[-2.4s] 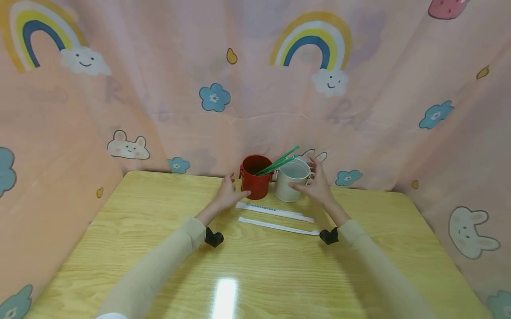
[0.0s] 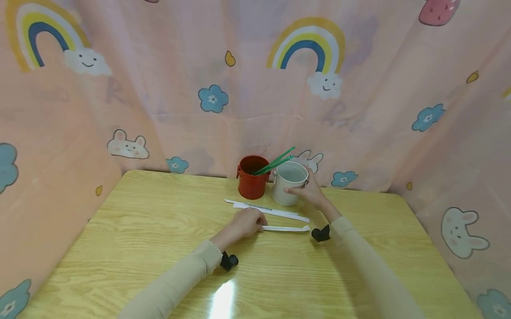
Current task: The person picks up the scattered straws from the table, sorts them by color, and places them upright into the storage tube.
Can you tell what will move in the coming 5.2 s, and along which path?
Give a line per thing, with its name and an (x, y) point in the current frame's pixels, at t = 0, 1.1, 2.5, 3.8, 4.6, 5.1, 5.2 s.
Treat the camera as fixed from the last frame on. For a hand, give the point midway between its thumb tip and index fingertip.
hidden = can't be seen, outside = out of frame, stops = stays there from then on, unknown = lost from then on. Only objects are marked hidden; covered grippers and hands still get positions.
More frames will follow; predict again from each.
white paper-wrapped straw: (271, 229) (281, 190) (307, 149) (304, 169) stops
left hand: (272, 227) (284, 197) (308, 156) (304, 175) (287, 193) (280, 207) (279, 208)

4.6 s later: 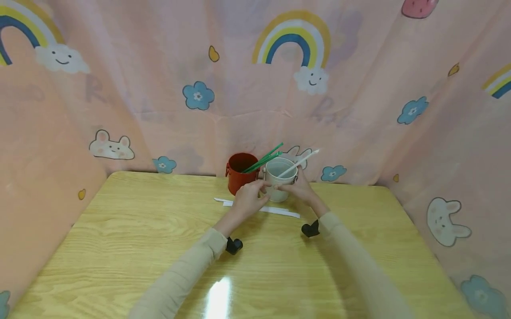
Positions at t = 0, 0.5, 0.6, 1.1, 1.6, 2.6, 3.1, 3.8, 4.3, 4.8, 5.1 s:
plain white wrapped straw: (263, 210) (263, 210) (263, 210) (262, 210) (261, 211) (257, 213) (258, 205) (259, 185) (270, 168) (281, 151) (291, 151)
left hand: (277, 190) (270, 204) (269, 205) (266, 208) (267, 211) (263, 211) (261, 204) (263, 189) (274, 175) (285, 162) (293, 157)

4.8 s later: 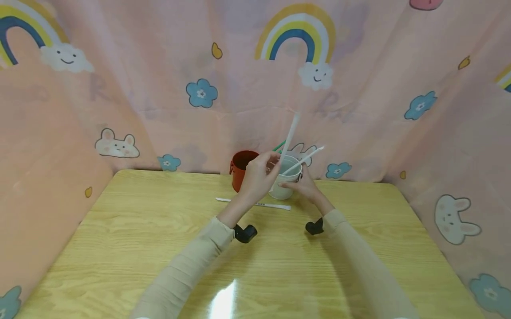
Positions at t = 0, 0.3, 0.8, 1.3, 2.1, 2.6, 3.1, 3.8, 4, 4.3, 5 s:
plain white wrapped straw: (285, 149) (295, 148) (300, 157) (305, 172) (304, 166) stops
white wrapped straw with printed text: (255, 204) (255, 204) (255, 204) (255, 204) (255, 204) (255, 204) (253, 205) (255, 212) (257, 213) (260, 212) (268, 204)
left hand: (289, 160) (297, 154) (306, 157) (307, 162) (281, 195) (262, 200) (261, 205) (261, 212) (262, 213) (264, 214) (270, 207)

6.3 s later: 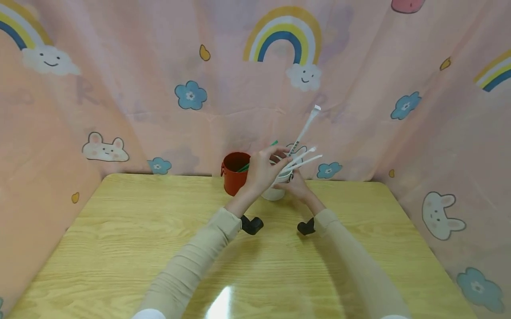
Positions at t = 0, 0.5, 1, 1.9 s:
white wrapped straw with printed text: (295, 146) (293, 146) (300, 167) (294, 166)
left hand: (298, 155) (299, 150) (305, 169) (285, 178)

